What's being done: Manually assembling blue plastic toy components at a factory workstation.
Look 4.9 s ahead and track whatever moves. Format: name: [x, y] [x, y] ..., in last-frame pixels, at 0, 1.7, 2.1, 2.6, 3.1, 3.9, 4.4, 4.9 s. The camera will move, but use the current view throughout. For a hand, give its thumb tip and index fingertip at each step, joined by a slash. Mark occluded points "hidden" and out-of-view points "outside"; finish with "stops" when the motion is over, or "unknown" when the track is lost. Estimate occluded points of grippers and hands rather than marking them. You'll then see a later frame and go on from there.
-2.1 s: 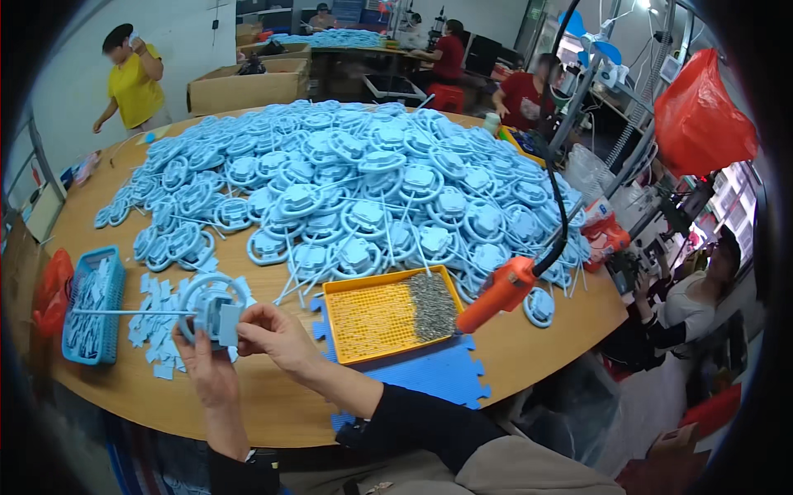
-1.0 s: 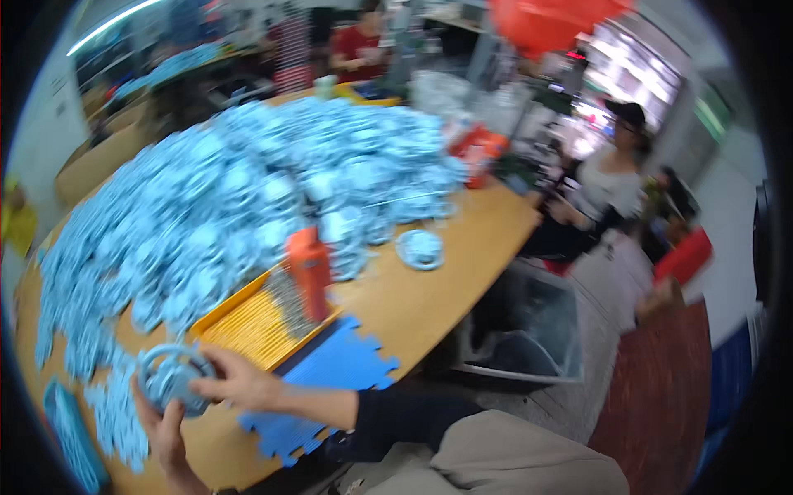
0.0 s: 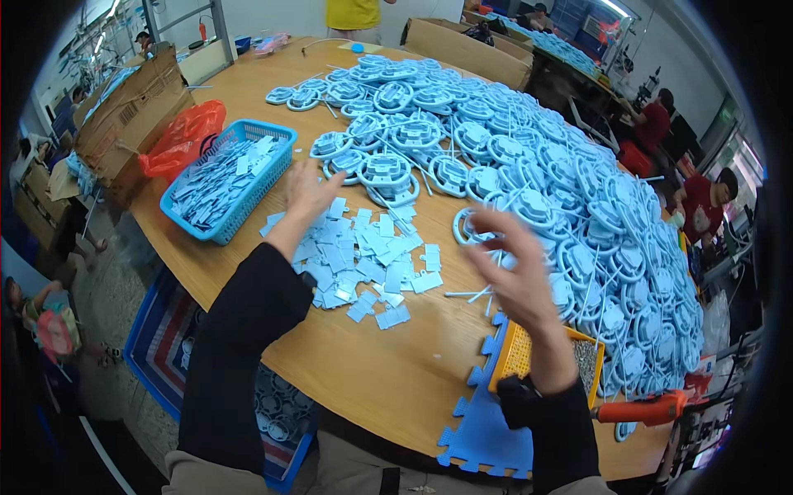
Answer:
blue toy steering wheel: hidden [470, 366] [382, 264] [436, 291] [301, 277] [377, 230] [471, 198] [505, 205]
small blue cover plate: hidden hidden hidden hidden hidden hidden [512, 220] [511, 203]
left hand: [342, 177]/[318, 160] [470, 387]/[449, 301] [372, 262]/[369, 232] [425, 287]/[424, 257] [291, 266]/[289, 243] [369, 223]/[362, 208] [468, 195]/[465, 190] [497, 222]/[490, 203]
right hand: [472, 250]/[472, 220] [489, 340]/[482, 304] [495, 343]/[528, 303] [565, 324]/[610, 284] [416, 295]/[418, 281] [406, 304]/[421, 277] [533, 221]/[514, 219] [507, 228]/[522, 209]

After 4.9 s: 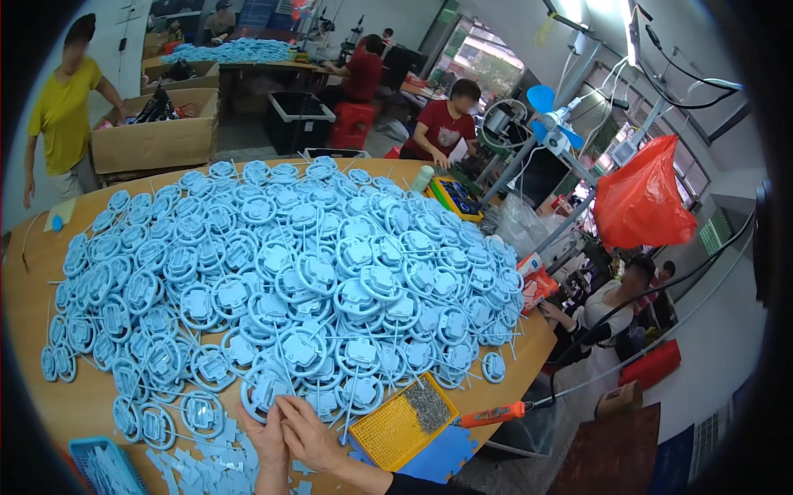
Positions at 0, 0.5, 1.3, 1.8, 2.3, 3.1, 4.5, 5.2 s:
blue toy steering wheel: [266, 394] [283, 394] hidden hidden hidden [297, 384] hidden hidden
small blue cover plate: [271, 398] [286, 400] hidden hidden hidden [299, 388] hidden hidden
right hand: [287, 419]/[282, 397] [303, 397]/[299, 381] [130, 445]/[112, 407] [212, 401]/[205, 386] [207, 433]/[197, 416] [317, 385]/[315, 372] [526, 421]/[548, 126] [305, 323]/[292, 172]

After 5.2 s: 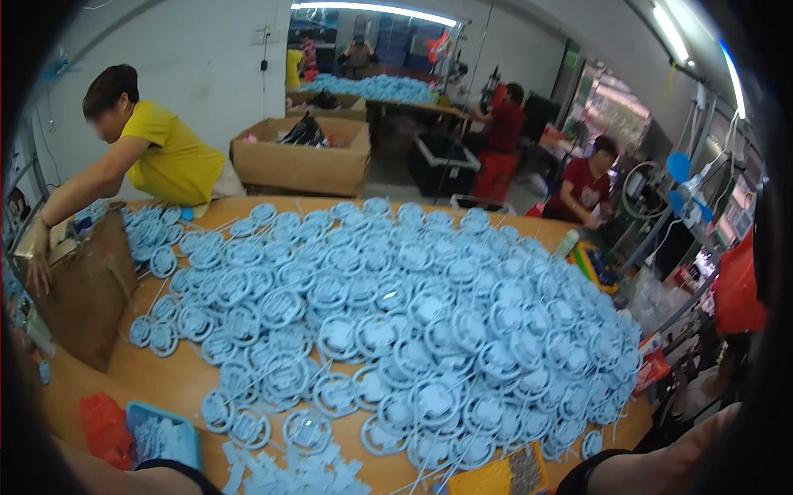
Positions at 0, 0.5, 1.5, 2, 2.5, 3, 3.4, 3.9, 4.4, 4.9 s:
blue toy steering wheel: hidden hidden outside [310, 475] [350, 471] [364, 472] [436, 446] hidden hidden hidden
small blue cover plate: hidden hidden hidden [329, 478] [357, 477] [370, 478] hidden hidden hidden hidden
blue toy steering wheel: hidden hidden hidden hidden hidden hidden hidden hidden [261, 430] [334, 448]
small blue cover plate: hidden hidden hidden hidden hidden hidden hidden hidden [355, 433] [350, 454]
right hand: [587, 421]/[579, 290] [326, 416]/[325, 398] [349, 490]/[347, 471] [346, 471]/[341, 464] [377, 478]/[369, 469] [383, 475]/[382, 465] [450, 446]/[455, 444] [348, 466]/[353, 448] [366, 424]/[364, 428] [362, 454]/[363, 446]

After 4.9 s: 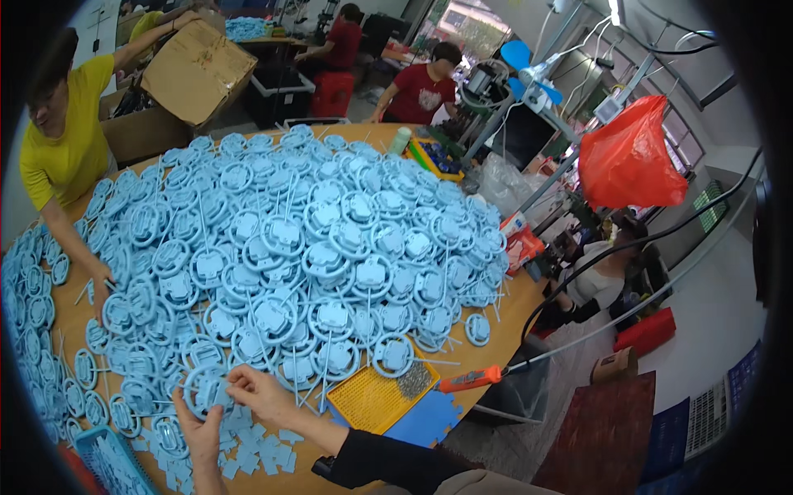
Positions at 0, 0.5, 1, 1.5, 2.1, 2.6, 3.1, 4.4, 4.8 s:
blue basket of flat covers: [114, 464] [114, 464] [114, 464] [114, 464] [114, 464] [115, 492] outside [168, 494] [168, 494]
blue toy steering wheel: [208, 391] [259, 396] [396, 229] hidden hidden hidden hidden hidden hidden
small blue cover plate: [222, 392] [264, 401] hidden hidden hidden hidden hidden hidden hidden
blue toy steering wheel: [393, 355] [393, 355] [394, 349] [383, 333] hidden hidden hidden hidden hidden
left hand: [216, 410]/[183, 379] [266, 415]/[237, 376] [294, 418]/[275, 381] [242, 430]/[227, 412] [153, 390]/[134, 389] [167, 491]/[142, 488] outside unknown
right hand: [230, 389]/[230, 381] [273, 399]/[269, 382] [390, 348]/[408, 323] [377, 348]/[398, 314] [237, 391]/[223, 369] [224, 400]/[201, 372] [207, 436]/[181, 412] [239, 449]/[219, 425] [262, 441]/[246, 417]

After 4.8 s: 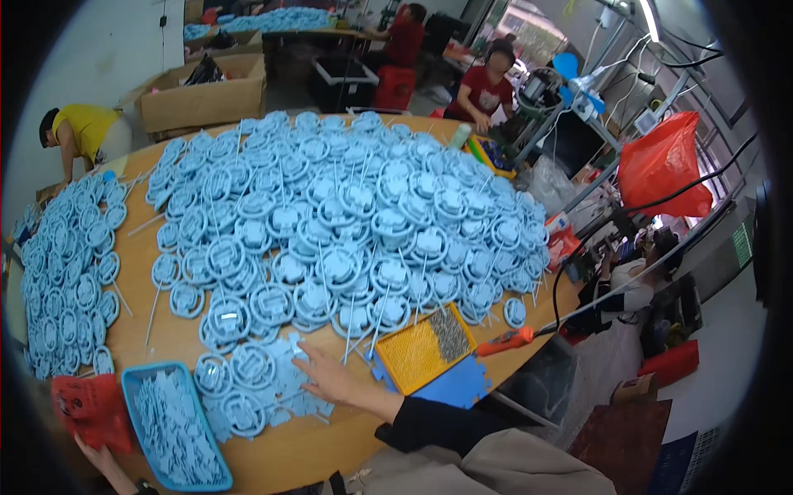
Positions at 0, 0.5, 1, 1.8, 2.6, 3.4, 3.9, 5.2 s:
red plastic bag: [92, 412] [166, 429] [434, 433] [577, 306] [566, 262] [563, 276] stops
left hand: [92, 435]/[75, 425] [160, 429]/[152, 389] [393, 428]/[399, 411] [408, 391]/[407, 387] [394, 405]/[390, 401] [432, 388]/[423, 385] [380, 409]/[378, 402] [278, 418]/[266, 407]
right hand: [304, 390]/[294, 365] [254, 465]/[210, 376] [433, 444]/[426, 428] [571, 302]/[577, 298] [549, 285]/[566, 278] [520, 288]/[525, 283] [542, 322]/[544, 320] [513, 353]/[524, 332]

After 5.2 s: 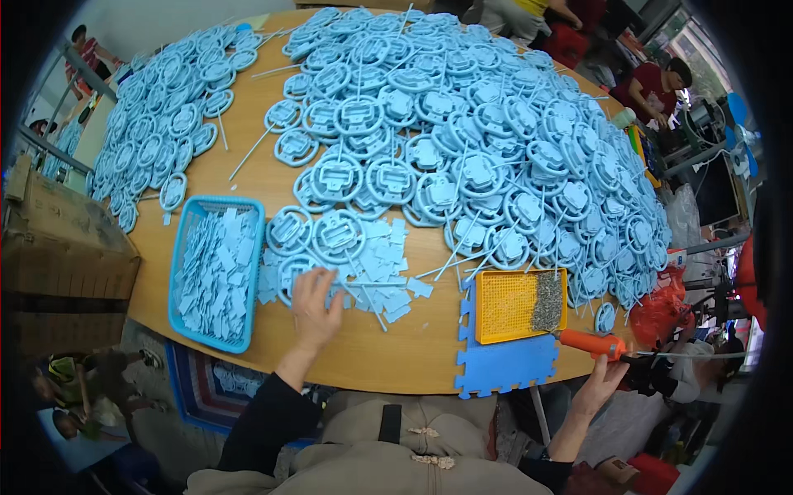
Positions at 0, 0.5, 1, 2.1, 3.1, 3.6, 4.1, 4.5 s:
blue toy steering wheel: [338, 235] [343, 231] [335, 232] [453, 236] [618, 160] hidden hidden hidden
small blue cover plate: [420, 287] [414, 285] hidden [469, 244] hidden hidden hidden hidden
blue toy steering wheel: [390, 181] [390, 181] [390, 181] [390, 181] [390, 181] [394, 179] [394, 222] [416, 214]
left hand: [339, 292]/[333, 274] [338, 237]/[315, 222] [333, 232]/[334, 209] [457, 251]/[453, 220] [439, 219]/[424, 196] [388, 176]/[360, 175] [392, 236]/[382, 213] [419, 231]/[402, 207]
right hand: [604, 355]/[624, 340] [422, 295]/[422, 277] [421, 285]/[421, 275] [473, 253]/[476, 253] [580, 190]/[574, 178] [401, 260]/[402, 250] [421, 235]/[418, 229] [429, 234]/[427, 236]

